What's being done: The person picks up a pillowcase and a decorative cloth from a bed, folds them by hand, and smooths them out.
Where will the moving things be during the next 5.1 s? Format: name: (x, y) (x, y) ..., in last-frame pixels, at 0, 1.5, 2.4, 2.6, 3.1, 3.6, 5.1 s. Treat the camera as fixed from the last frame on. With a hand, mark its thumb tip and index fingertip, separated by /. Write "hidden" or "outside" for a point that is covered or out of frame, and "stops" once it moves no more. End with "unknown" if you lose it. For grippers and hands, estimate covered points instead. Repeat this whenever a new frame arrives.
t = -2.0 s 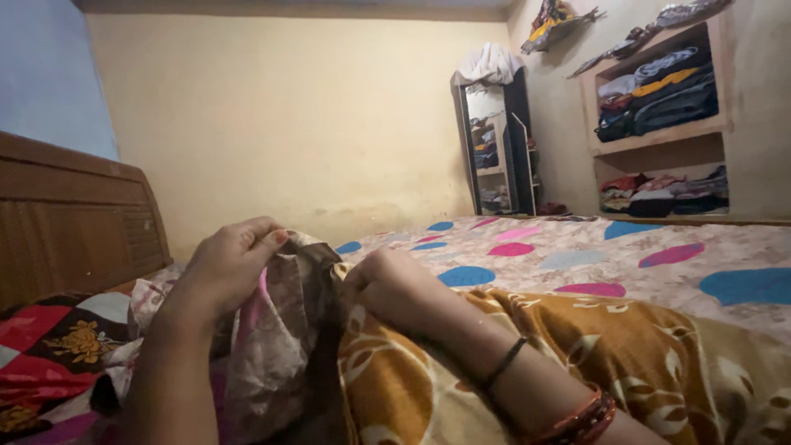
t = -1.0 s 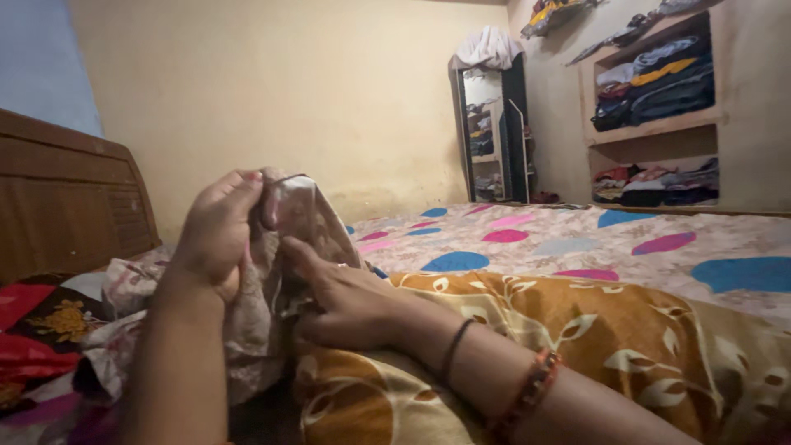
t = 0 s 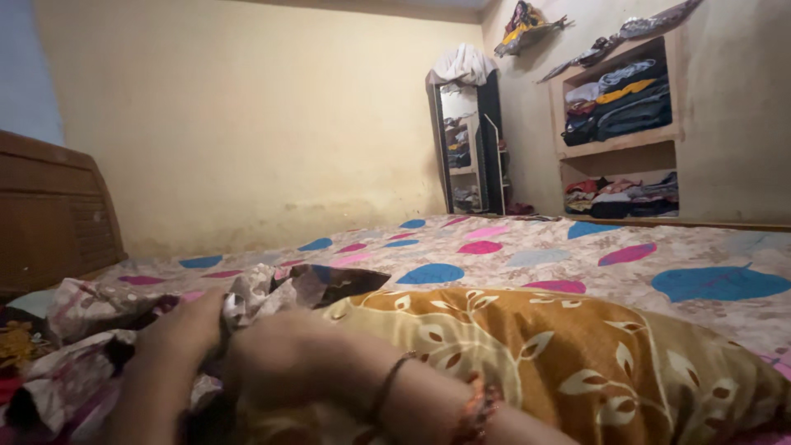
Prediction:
beige pillowcase with pink and blue leaves: (124, 340) (84, 376) outside outside outside outside (166, 407)
gold satin leaf-patterned pillow: (519, 365) (514, 373) (530, 421) (526, 429) (511, 403) (525, 384) (516, 373)
left hand: (229, 321)/(223, 297) (325, 308)/(323, 256) (266, 422)/(266, 366) (240, 429)/(247, 381) (175, 425)/(162, 396) (318, 417)/(308, 372) (392, 367)/(363, 366)
right hand: (250, 406)/(246, 389) (331, 245)/(339, 243) outside/(296, 407) outside (299, 399)/(310, 356) (303, 432)/(290, 394) (354, 300)/(341, 256)

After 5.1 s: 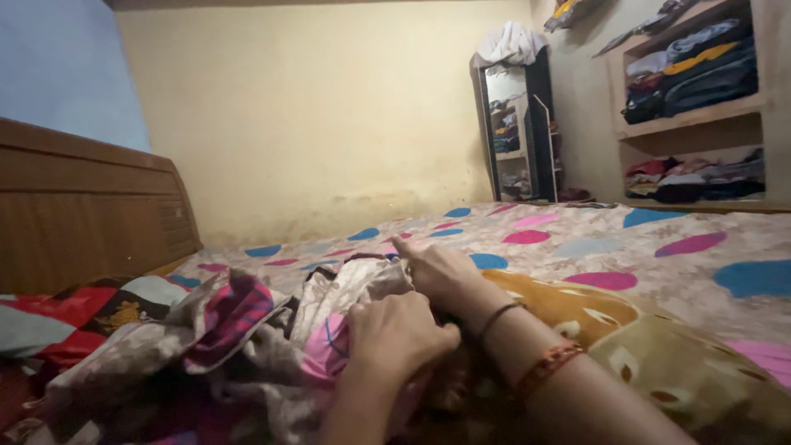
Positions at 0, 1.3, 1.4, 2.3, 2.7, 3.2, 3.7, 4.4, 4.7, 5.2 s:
beige pillowcase with pink and blue leaves: (260, 352) (273, 337) (276, 338) (281, 335) (291, 335) (305, 259) (338, 298) (339, 294) (324, 286) (186, 35)
gold satin leaf-patterned pillow: (569, 346) (510, 355) (508, 355) (497, 343) (533, 344) (647, 266) (606, 319) (601, 319) (598, 300) hidden
left hand: (446, 330)/(419, 330) (439, 325)/(424, 283) (446, 322)/(424, 281) (437, 303)/(388, 249) (435, 302)/(386, 242) (445, 289)/(346, 206) (462, 308)/(432, 258) (424, 337)/(448, 287) (425, 298)/(441, 268) outside
right hand: (410, 273)/(397, 232) (435, 230)/(427, 227) (426, 256)/(419, 256) (440, 266)/(438, 261) (459, 212)/(464, 208) (469, 144)/(480, 130) (519, 220)/(513, 210) (506, 312)/(516, 303) (593, 301)/(584, 286) (656, 30)/outside

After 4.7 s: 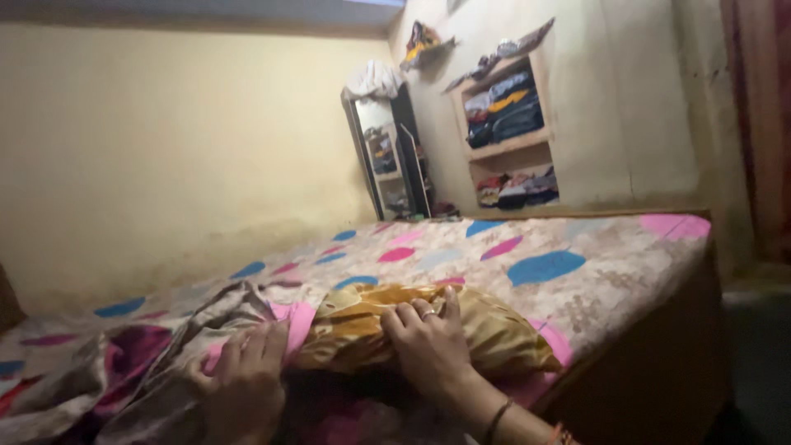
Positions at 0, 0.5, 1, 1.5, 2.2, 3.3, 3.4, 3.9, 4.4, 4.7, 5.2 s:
beige pillowcase with pink and blue leaves: (154, 365) outside (115, 379) (117, 408) (129, 392) outside outside outside outside outside outside
gold satin leaf-patterned pillow: (383, 331) (353, 262) (350, 346) (359, 374) outside outside outside outside outside outside outside
left hand: (265, 353)/(277, 322) (180, 99)/(183, 95) (261, 316)/(238, 282) (227, 337)/(220, 331) outside/(42, 436) outside outside outside outside outside outside
right hand: (395, 328)/(390, 316) (354, 164)/(350, 128) (338, 289)/(359, 283) (347, 309)/(346, 304) (243, 346)/(226, 336) (260, 382)/(223, 359) (254, 400)/(220, 390) (308, 331)/(297, 321) (380, 319)/(377, 307) (415, 293)/(409, 294) (401, 302)/(393, 299)

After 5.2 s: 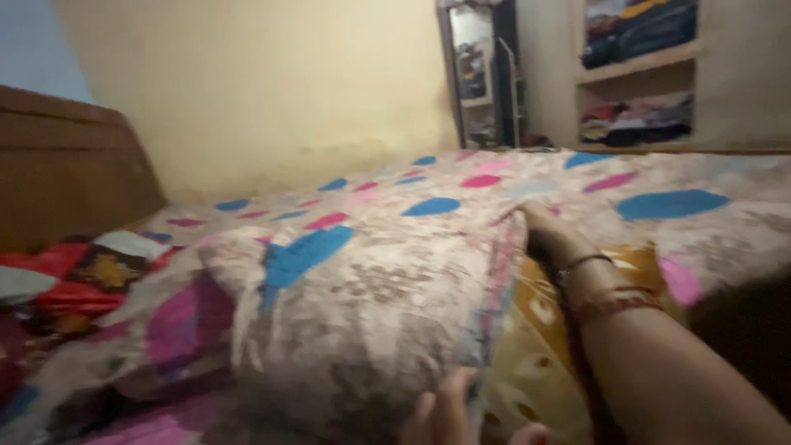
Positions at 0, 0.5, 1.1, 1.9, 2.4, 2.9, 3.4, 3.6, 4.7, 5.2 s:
beige pillowcase with pink and blue leaves: (315, 321) (334, 297) (384, 261) (464, 205) (453, 225) (450, 239) (438, 253) (445, 256) (431, 250) (433, 274)
gold satin leaf-patterned pillow: (525, 340) (530, 342) (541, 308) (575, 310) (560, 325) (536, 315) (530, 323) (544, 322) (677, 301) (595, 357)
left hand: (501, 410)/(458, 378) (471, 407)/(454, 349) (444, 266)/(442, 263) (505, 228)/(503, 217) (519, 256)/(510, 255) (416, 263)/(411, 252) (403, 294)/(406, 276) (406, 305)/(402, 277) (491, 298)/(483, 279) (491, 347)/(463, 320)
right hand: (495, 214)/(486, 211) (561, 200)/(549, 204) (626, 233)/(639, 214) (664, 223)/(649, 234) (617, 238)/(616, 226) (619, 249)/(623, 234) (624, 263)/(615, 256) (644, 267)/(635, 265) (529, 264)/(527, 245) (604, 241)/(599, 225)

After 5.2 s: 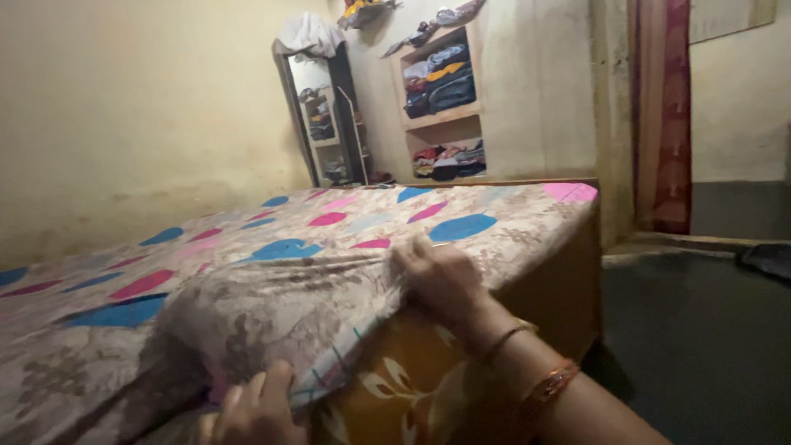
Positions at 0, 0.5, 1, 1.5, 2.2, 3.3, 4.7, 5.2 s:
beige pillowcase with pink and blue leaves: (247, 328) (245, 328) (270, 349) (256, 293) (249, 293) (363, 269) (345, 280) (315, 307)
gold satin leaf-patterned pillow: (402, 377) (401, 366) (316, 247) (270, 166) (252, 144) (140, 321) (63, 343) (63, 343)
left hand: (321, 391)/(289, 370) (309, 404)/(287, 370) (168, 227)/(145, 208) (81, 119)/(57, 130) (145, 162)/(147, 151) (120, 334)/(165, 327) (188, 311)/(217, 295) (189, 327)/(211, 337)
right hand: (408, 264)/(402, 250) (436, 280)/(429, 264) (403, 232)/(394, 229) (424, 107)/(397, 121) (402, 73)/(374, 50) (141, 243)/(152, 242) (145, 295)/(121, 296) (235, 277)/(218, 270)

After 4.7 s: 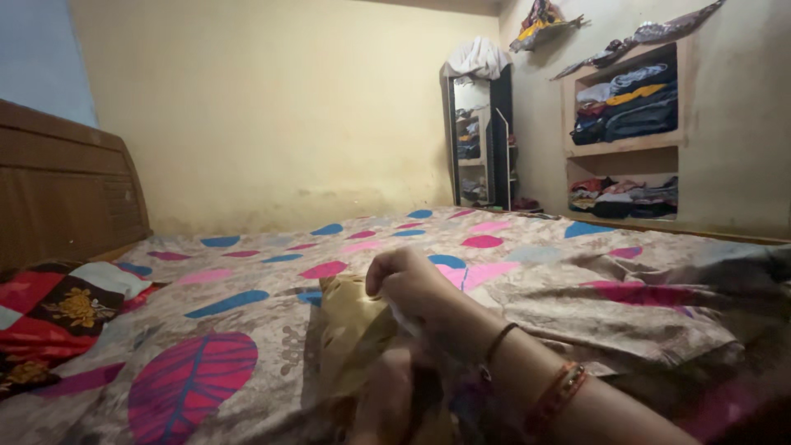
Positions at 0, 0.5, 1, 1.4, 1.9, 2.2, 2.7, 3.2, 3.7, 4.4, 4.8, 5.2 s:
beige pillowcase with pink and blue leaves: (593, 334) (544, 352) (564, 348) (555, 339) (718, 290) outside outside outside outside outside outside outside
gold satin leaf-patterned pillow: (358, 334) (358, 334) (358, 334) (395, 292) (643, 125) outside hidden hidden hidden outside outside hidden
left hand: (429, 322)/(447, 312) (429, 338)/(443, 352) (434, 352)/(434, 344) (421, 358)/(416, 330) (503, 258)/(502, 255) (658, 149)/(666, 156) outside (722, 147)/(665, 117) (671, 192)/(596, 197) (615, 311)/(573, 346) (611, 350)/(571, 323) (556, 280)/(574, 254)
right hand: (390, 296)/(374, 293) (451, 296)/(437, 285) (465, 271)/(470, 268) (492, 206)/(494, 202) outside outside outside outside outside outside outside outside

